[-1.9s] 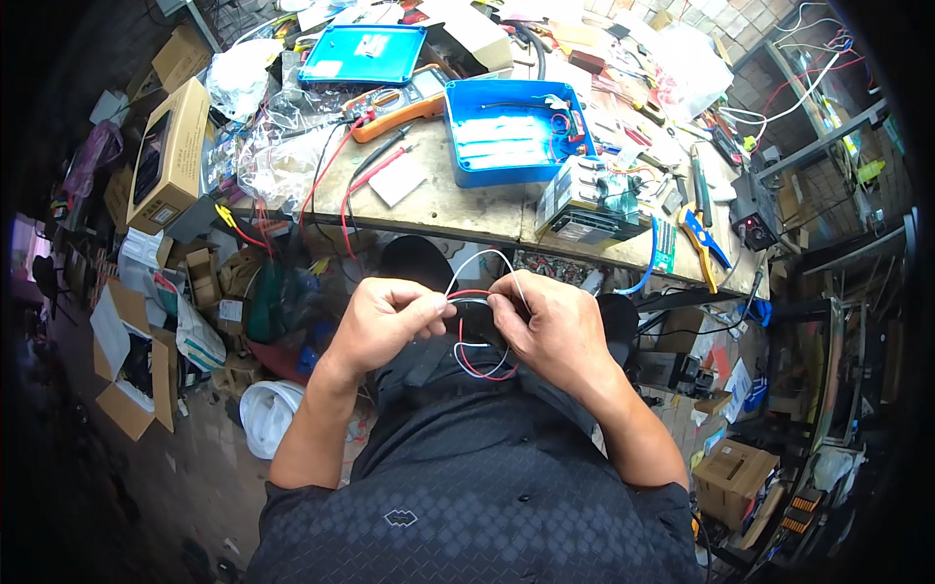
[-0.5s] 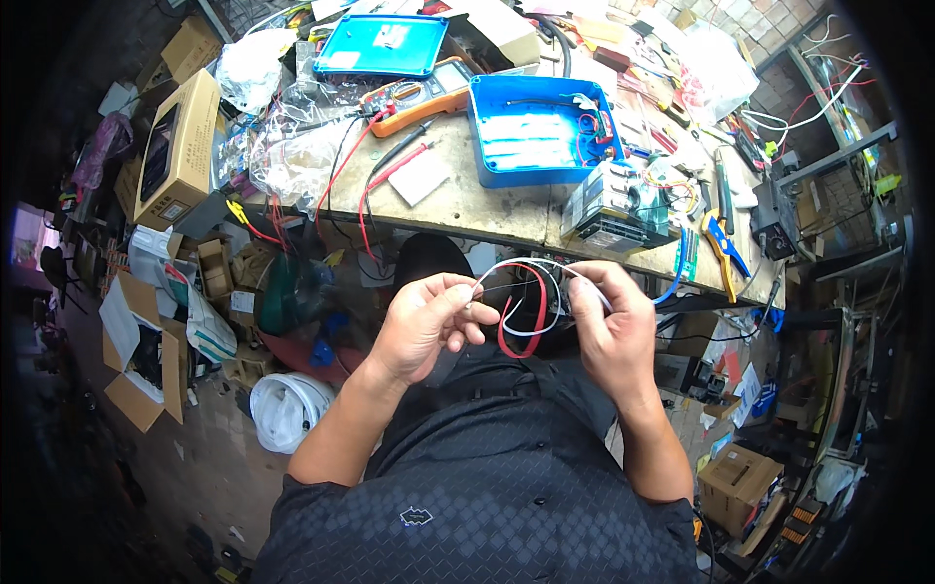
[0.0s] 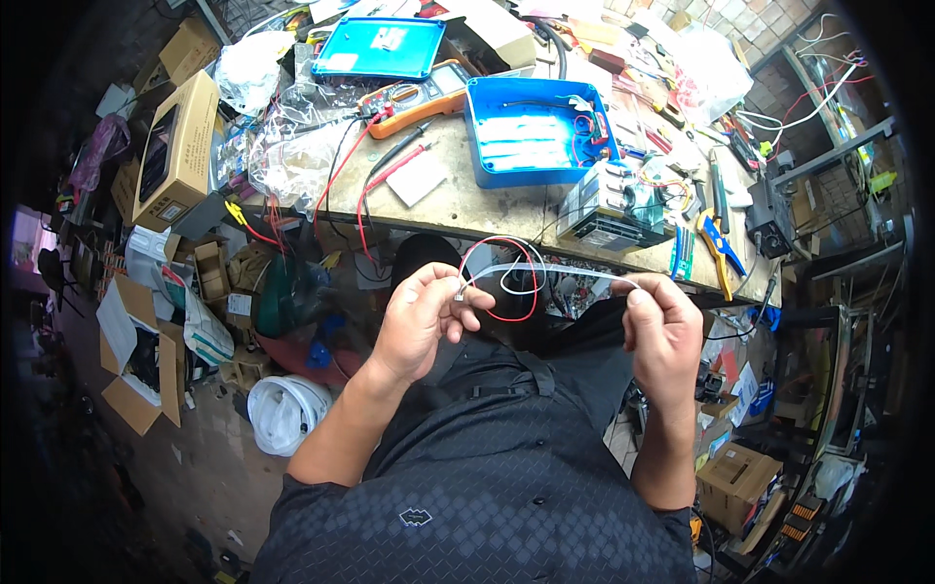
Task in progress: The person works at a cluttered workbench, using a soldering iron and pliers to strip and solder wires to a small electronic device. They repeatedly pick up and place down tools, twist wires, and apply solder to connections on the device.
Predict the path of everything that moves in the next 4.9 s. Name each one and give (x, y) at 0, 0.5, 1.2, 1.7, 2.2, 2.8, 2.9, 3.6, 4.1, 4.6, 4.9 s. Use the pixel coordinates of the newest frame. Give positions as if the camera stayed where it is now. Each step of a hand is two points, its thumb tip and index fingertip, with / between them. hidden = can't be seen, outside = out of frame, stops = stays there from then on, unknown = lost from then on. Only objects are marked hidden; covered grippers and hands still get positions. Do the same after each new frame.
red, white and black wire harness: (508, 274) (496, 267) (462, 319) (506, 294) (518, 289) (538, 281) (543, 261) (519, 274) stops
yellow, red and white wires with connector: (675, 194) (675, 194) (675, 194) (675, 194) (675, 194) (670, 191) (670, 191) (665, 188) (669, 187) (674, 160) (670, 165)
left hand: (456, 279)/(464, 280) (476, 310)/(473, 304) (401, 297)/(384, 298) (400, 271)/(398, 272) (540, 340)/(582, 322) (566, 225)/(560, 224) (577, 208)/(573, 202) (606, 177)/(607, 174) (623, 180)/(616, 160) (624, 158)/(615, 163) (617, 163)/(609, 165)
right hand: (640, 291)/(628, 277) (498, 324)/(502, 282) (523, 333)/(531, 334) (533, 370)/(533, 354) (561, 375)/(558, 365) (630, 178)/(640, 161) (635, 162)/(645, 158) (652, 164)/(649, 149) (732, 194)/(731, 178) (713, 219)/(716, 210) (681, 198)/(683, 196)

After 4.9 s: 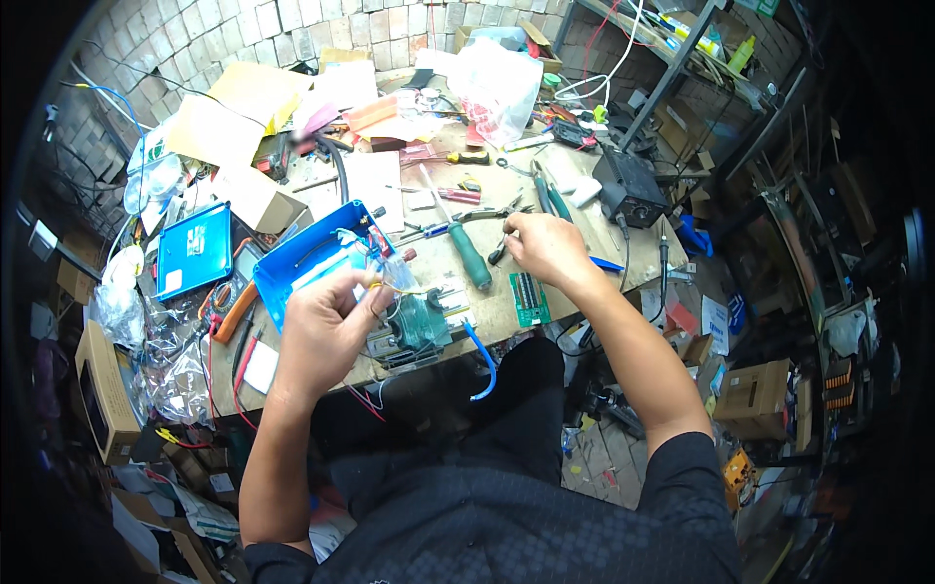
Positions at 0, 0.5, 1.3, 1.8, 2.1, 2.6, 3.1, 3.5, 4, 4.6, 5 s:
metal pliers with worn handles: (500, 222) (499, 225) (596, 194) (624, 330) (581, 408) (484, 317) (467, 323) (470, 316) (478, 314) (481, 292) (468, 297)
yellow, red and white wires with connector: (400, 292) (406, 322) (406, 322) (406, 322) (406, 322) (406, 322) (406, 322) (406, 322) (406, 322) (406, 322) (395, 279)
left hand: (384, 290)/(382, 291) (366, 358)/(348, 320) (376, 373)/(353, 327) (388, 353)/(358, 307) (391, 348)/(365, 301) (397, 346)/(372, 299) (399, 346)/(374, 300) (401, 345)/(380, 296) (397, 345)/(378, 300) (394, 334)/(375, 289) (415, 277)/(398, 276)
right hand: (510, 240)/(514, 234) (501, 235)/(512, 215) (597, 185)/(586, 185) (627, 352)/(622, 337) (604, 425)/(578, 397) (535, 331)/(539, 308) (502, 330)/(503, 305) (510, 322)/(517, 306) (514, 326)/(533, 313) (522, 303)/(534, 293) (521, 302)/(534, 296)

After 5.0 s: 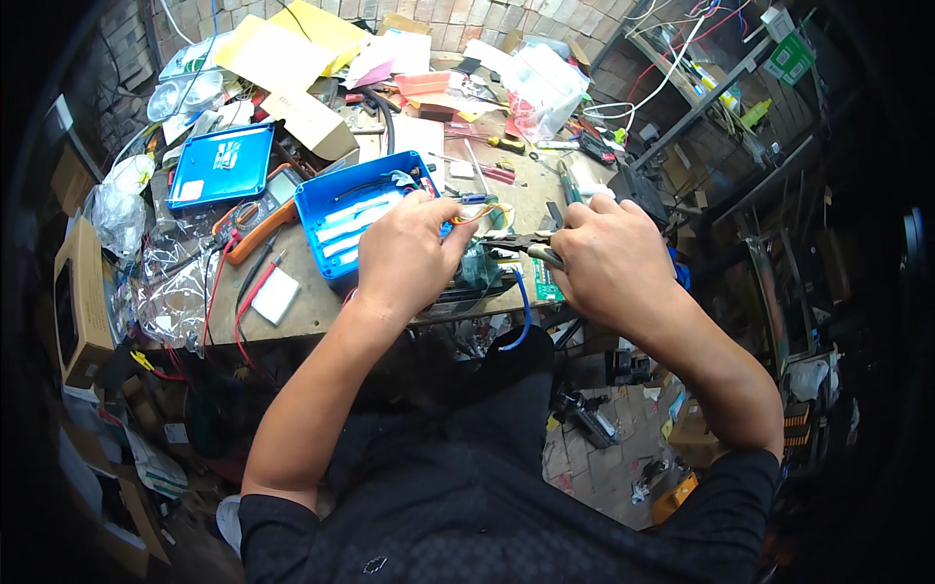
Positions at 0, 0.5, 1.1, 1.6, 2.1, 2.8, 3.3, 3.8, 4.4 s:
metal pliers with worn handles: (532, 245) (526, 238) (507, 238) (501, 237) (530, 243) (525, 190) (497, 164) (509, 168) (509, 168)
yellow, red and white wires with connector: (476, 215) (484, 216) (483, 212) (481, 211) (474, 203) (449, 183) (472, 208) (488, 197) (480, 193)
left hand: (475, 225)/(455, 222) (463, 223)/(452, 219) (468, 220)/(455, 216) (469, 220)/(454, 220) (467, 215)/(448, 222) (452, 210)/(444, 223) (441, 230)/(435, 219) (439, 249)/(436, 247) (438, 251)/(436, 252)
right hand: (566, 262)/(577, 261) (565, 257)/(579, 253) (543, 253)/(566, 240) (528, 251)/(555, 238) (546, 263)/(579, 262) (531, 206)/(548, 204) (493, 182)/(498, 173) (462, 213)/(449, 216) (466, 202)/(456, 210)

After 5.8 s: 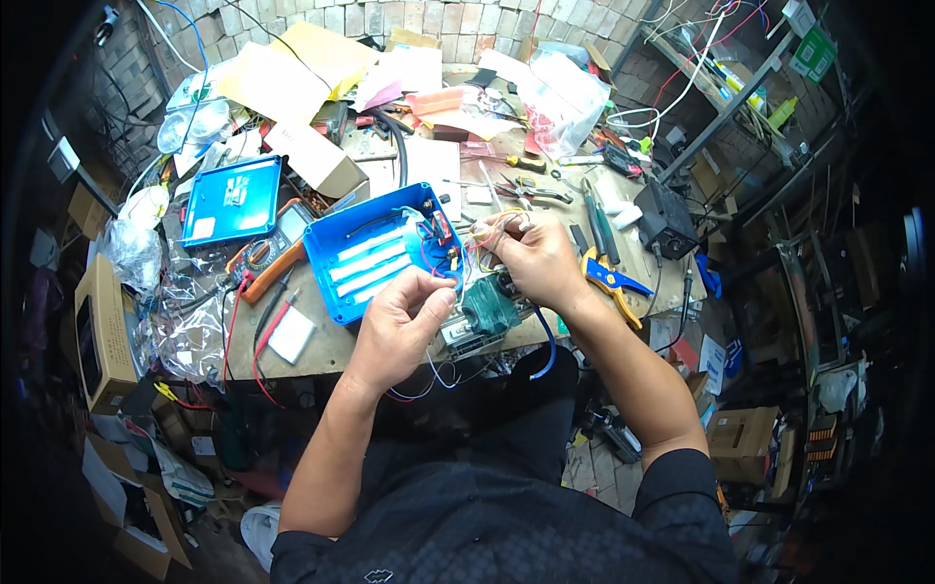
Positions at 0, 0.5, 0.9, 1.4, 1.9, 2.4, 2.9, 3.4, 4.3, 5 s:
yellow, red and white wires with connector: (491, 234) (497, 238) (502, 241) (503, 273) (516, 261) (486, 280) (490, 301) (500, 315) (507, 341) (501, 347)
left hand: (450, 296)/(449, 294) (450, 296)/(450, 291) (442, 288)/(439, 285) (455, 303)/(434, 277) (485, 279)/(461, 254) (477, 240)/(467, 241) (475, 265)/(475, 244) (483, 292)/(494, 269) (428, 231)/(431, 209) (431, 397)/(428, 390)
right hand: (483, 233)/(477, 242) (478, 233)/(478, 229) (490, 242)/(478, 228) (499, 243)/(480, 221) (534, 278)/(523, 258) (511, 293)/(506, 286) (512, 325)/(516, 303) (515, 345)/(524, 331) (530, 391)/(535, 376) (552, 388)/(555, 366)

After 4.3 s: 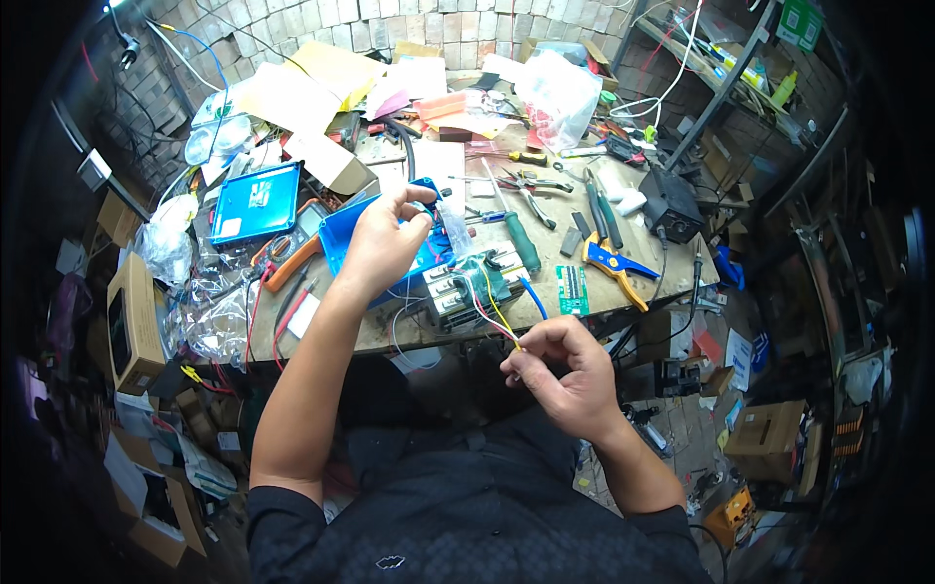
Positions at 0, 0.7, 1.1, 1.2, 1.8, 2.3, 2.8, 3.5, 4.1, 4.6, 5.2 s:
black soldering iron: (697, 269) (697, 269) (697, 269) (697, 269) (697, 269) (697, 269) (697, 269) (700, 277) (740, 305) (693, 302) (550, 322)
yellow, red and white wires with connector: (494, 311) (488, 316) (488, 316) (488, 316) (488, 316) (488, 316) (488, 316) (488, 316) (488, 316) (497, 274) (519, 260)
left hand: (427, 219)/(430, 200) (432, 372)/(429, 366) (445, 410)/(443, 402) (449, 411)/(448, 401) (458, 414)/(459, 404) (440, 412)/(441, 402) (430, 421)/(433, 413) (458, 419)/(456, 409) (457, 285)/(466, 269) (455, 258)/(455, 252) (481, 254)/(478, 257)
right hand: (518, 360)/(523, 345) (547, 363)/(550, 341) (586, 356)/(580, 349) (603, 347)/(596, 341) (552, 272)/(540, 257) (488, 259)/(468, 253) (716, 264)/(699, 263) (711, 299)/(702, 292) (750, 320)/(742, 303) (743, 304)/(702, 296) (540, 325)/(542, 302)

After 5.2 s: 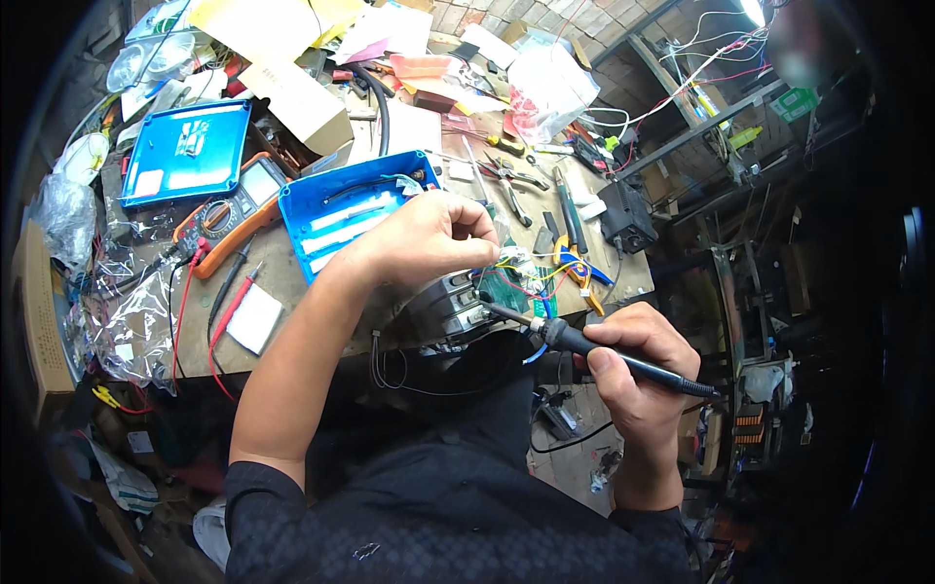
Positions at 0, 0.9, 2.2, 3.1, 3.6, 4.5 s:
black soldering iron: (587, 346) (567, 313) (576, 299) (648, 348) (678, 366) (666, 358)
yellow, red and white wires with connector: (533, 269) (551, 267) (549, 262) (542, 275) (497, 335) (476, 334)
left hand: (491, 257)/(484, 259) (499, 258)/(491, 256) (501, 258)/(491, 258) (495, 262)/(482, 257) (419, 380)/(422, 365) (399, 369)/(391, 368)
right hand: (592, 354)/(596, 332) (587, 332)/(577, 304) (588, 294)/(578, 282) (680, 354)/(663, 333) (707, 365)/(689, 350) (694, 356)/(679, 346)

